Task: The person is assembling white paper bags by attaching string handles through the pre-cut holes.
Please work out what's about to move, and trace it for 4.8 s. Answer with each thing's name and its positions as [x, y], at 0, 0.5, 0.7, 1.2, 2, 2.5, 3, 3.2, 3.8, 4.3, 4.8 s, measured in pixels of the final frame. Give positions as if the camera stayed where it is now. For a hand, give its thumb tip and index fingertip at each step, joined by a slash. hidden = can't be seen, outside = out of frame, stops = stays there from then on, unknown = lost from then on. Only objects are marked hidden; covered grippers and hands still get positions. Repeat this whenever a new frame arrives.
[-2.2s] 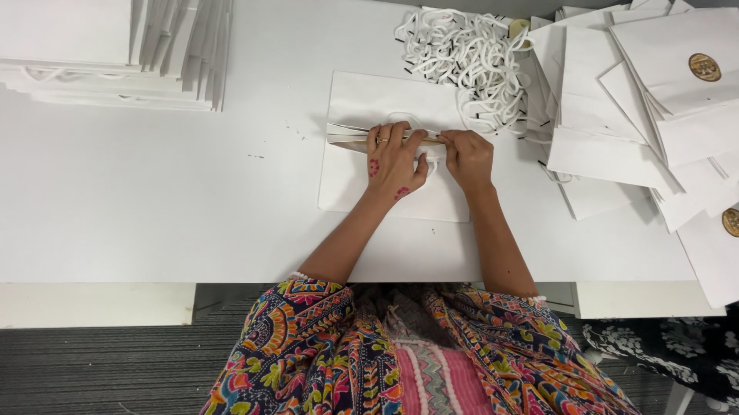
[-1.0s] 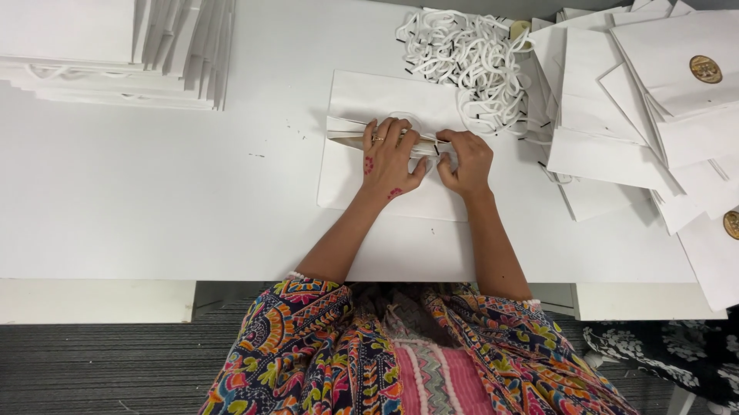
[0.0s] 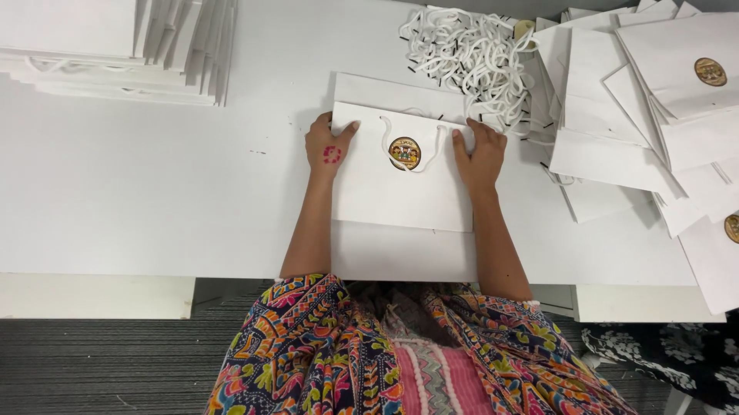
white paper bag with round logo: [403, 161] [391, 149] [398, 140] [409, 100] [33, 57] [47, 45] outside stops
white paper bag with round logo: [686, 65] [686, 65] [686, 65] [686, 65] [686, 65] [686, 65] [686, 65] [686, 65] [686, 65] [710, 76] [704, 81]
left hand: [359, 123]/[337, 118] [325, 105]/[321, 107] [329, 102]/[333, 105] [385, 130]/[376, 119] [10, 37]/[3, 28] [60, 50]/[3, 53] [187, 54]/[136, 27] [325, 79]/[311, 53] [414, 137]/[413, 120] stops
right hand: [455, 133]/[468, 119] [477, 126]/[483, 115] [463, 133]/[471, 114] [482, 127]/[497, 113] [452, 136]/[448, 126] [444, 136]/[442, 130] [447, 143]/[449, 134] [445, 146]/[448, 135] [679, 100]/[707, 100] [661, 125]/[677, 117] [691, 145]/[699, 137]

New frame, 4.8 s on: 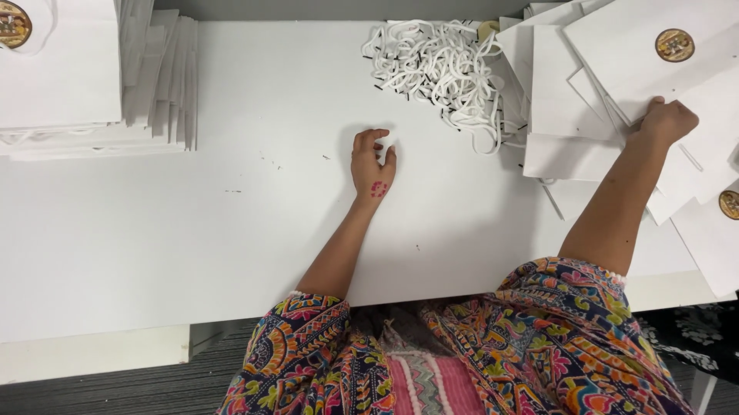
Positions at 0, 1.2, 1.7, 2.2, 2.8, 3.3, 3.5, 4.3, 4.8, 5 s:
white paper bag with round logo: [658, 52] [392, 200] stops
white string handle with black tips: hidden hidden [451, 107] [447, 133] [368, 224] [374, 229] stops
left hand: [390, 150]/[387, 134] [356, 198]/[343, 137] [362, 193]/[353, 167] [365, 199]/[358, 164] [367, 198]/[356, 163] [374, 195]/[356, 165] [373, 192]/[357, 164] [369, 183]/[358, 170] [355, 160]/[366, 159] [368, 161]/[368, 162]
right hand: [667, 111]/[674, 102] [432, 153]/[428, 146] [434, 113]/[443, 114] [454, 114]/[446, 115] [372, 173]/[368, 165] [372, 172]/[369, 166] [369, 170]/[369, 166] [367, 175]/[370, 160] [364, 175]/[369, 169] [364, 174]/[370, 170]

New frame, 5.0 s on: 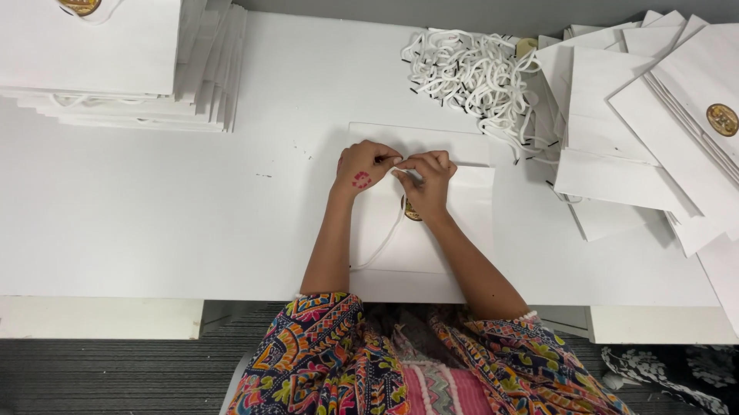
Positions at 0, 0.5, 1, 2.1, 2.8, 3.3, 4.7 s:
white string handle with black tips: [397, 224] [392, 225] [400, 211] [432, 180] [440, 198] [444, 204] [439, 208]
left hand: [398, 160]/[398, 160] [393, 162]/[388, 167] [391, 147]/[390, 153] [419, 184]/[419, 181] [446, 221]/[429, 189] [441, 222]/[432, 195] [446, 187]/[437, 160]
right hand: [392, 172]/[399, 169] [386, 174]/[396, 169] [403, 160]/[406, 159] [466, 141]/[460, 131] [455, 143]/[456, 143] [439, 165]/[456, 171] [459, 171]/[458, 166]

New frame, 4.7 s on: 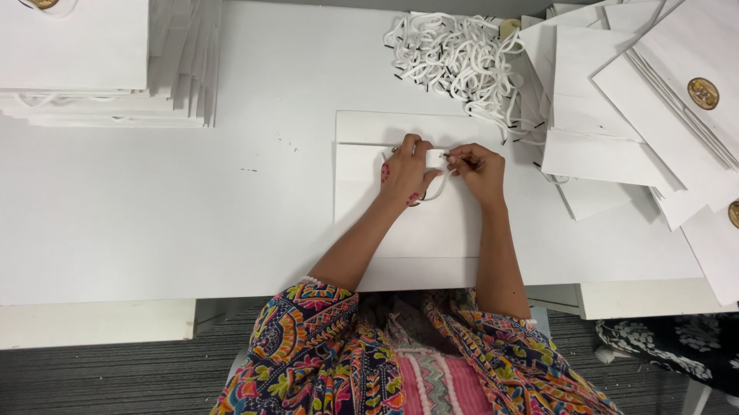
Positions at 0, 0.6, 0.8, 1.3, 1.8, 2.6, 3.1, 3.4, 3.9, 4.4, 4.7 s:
white paper bag with round logo: [408, 187] [404, 185] [401, 182] [400, 184] [399, 183] [399, 184] [402, 181] [407, 181] [410, 175] [401, 158] [399, 153]
white string handle with black tips: [432, 196] [425, 195] [420, 194] [423, 191] [421, 190] [427, 169] [426, 167] [418, 159] stops
white string handle with black tips: hidden hidden hidden hidden hidden hidden hidden hidden [493, 125] [514, 103] [463, 96]
left hand: [438, 175]/[428, 148] [431, 167]/[424, 146] [420, 158]/[420, 144] [419, 160]/[426, 152] [437, 153]/[433, 155] [418, 154]/[422, 141] [420, 170]/[402, 134] [398, 172]/[385, 140] [401, 164]/[397, 138] [383, 142]/[388, 141] [407, 156]/[390, 150]
right hand: [451, 157]/[450, 153] [439, 153]/[441, 151] [434, 153]/[437, 153] [429, 157]/[445, 153] [435, 155]/[445, 158] [448, 147]/[452, 147] [457, 143]/[457, 144] [475, 133]/[476, 133] [495, 147]/[495, 143] [523, 113]/[524, 107] [438, 97]/[438, 87]

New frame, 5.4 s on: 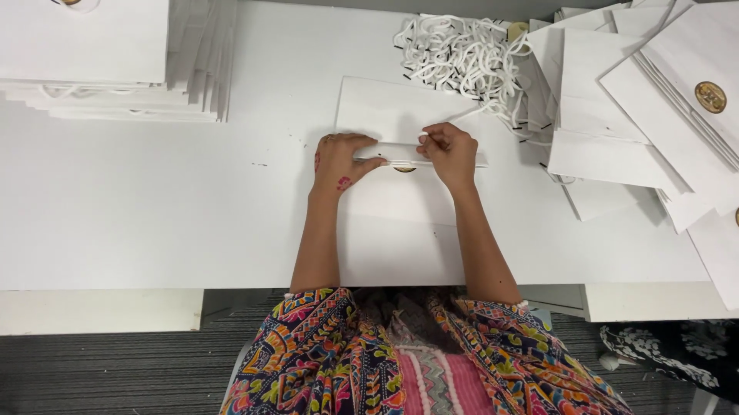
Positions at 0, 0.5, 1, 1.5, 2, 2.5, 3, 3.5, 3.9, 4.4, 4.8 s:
white string handle with black tips: [454, 119] [443, 129] [427, 134] stops
left hand: [387, 165]/[372, 140] [376, 156]/[373, 150] [359, 160]/[373, 150] [364, 159]/[372, 148] stops
right hand: [426, 136]/[424, 131] [399, 140]/[398, 138] [381, 148]/[381, 146] [381, 154]/[381, 151] [386, 166]/[380, 155] [388, 148]/[390, 151] [388, 150]/[390, 147] [388, 151]/[383, 146] [385, 150]/[384, 152] [388, 157]/[383, 152] [382, 162]/[382, 153]

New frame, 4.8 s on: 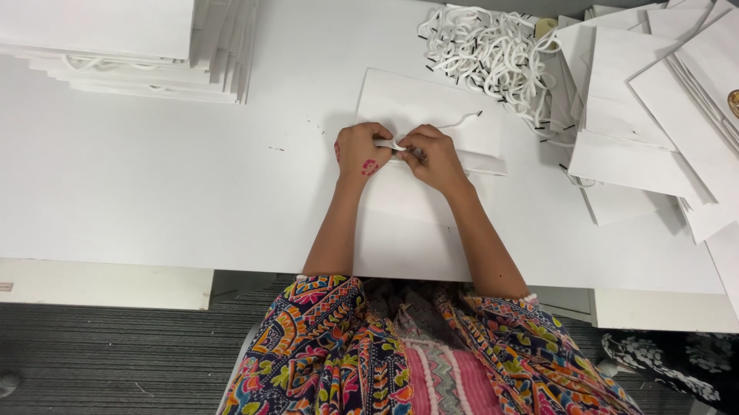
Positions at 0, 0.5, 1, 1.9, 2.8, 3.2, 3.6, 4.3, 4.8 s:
white string handle with black tips: [441, 127] [440, 125] [441, 127] [430, 127] [434, 128] [421, 115] [413, 111] [435, 116] [435, 125]
left hand: [382, 147]/[388, 136] [386, 145]/[388, 137] [386, 146]/[390, 138] [383, 148]/[388, 138] [405, 155]/[431, 144] [390, 164]/[403, 115] [390, 140]/[374, 102] [427, 153]/[421, 118] [452, 172]/[443, 156]
right hand: [399, 154]/[400, 144] [401, 152]/[402, 144] [400, 155]/[403, 147] [409, 133]/[409, 140] [448, 110]/[437, 119] [467, 113]/[456, 120] [485, 116]/[476, 122] [484, 119]/[480, 109] [483, 123]/[474, 117]

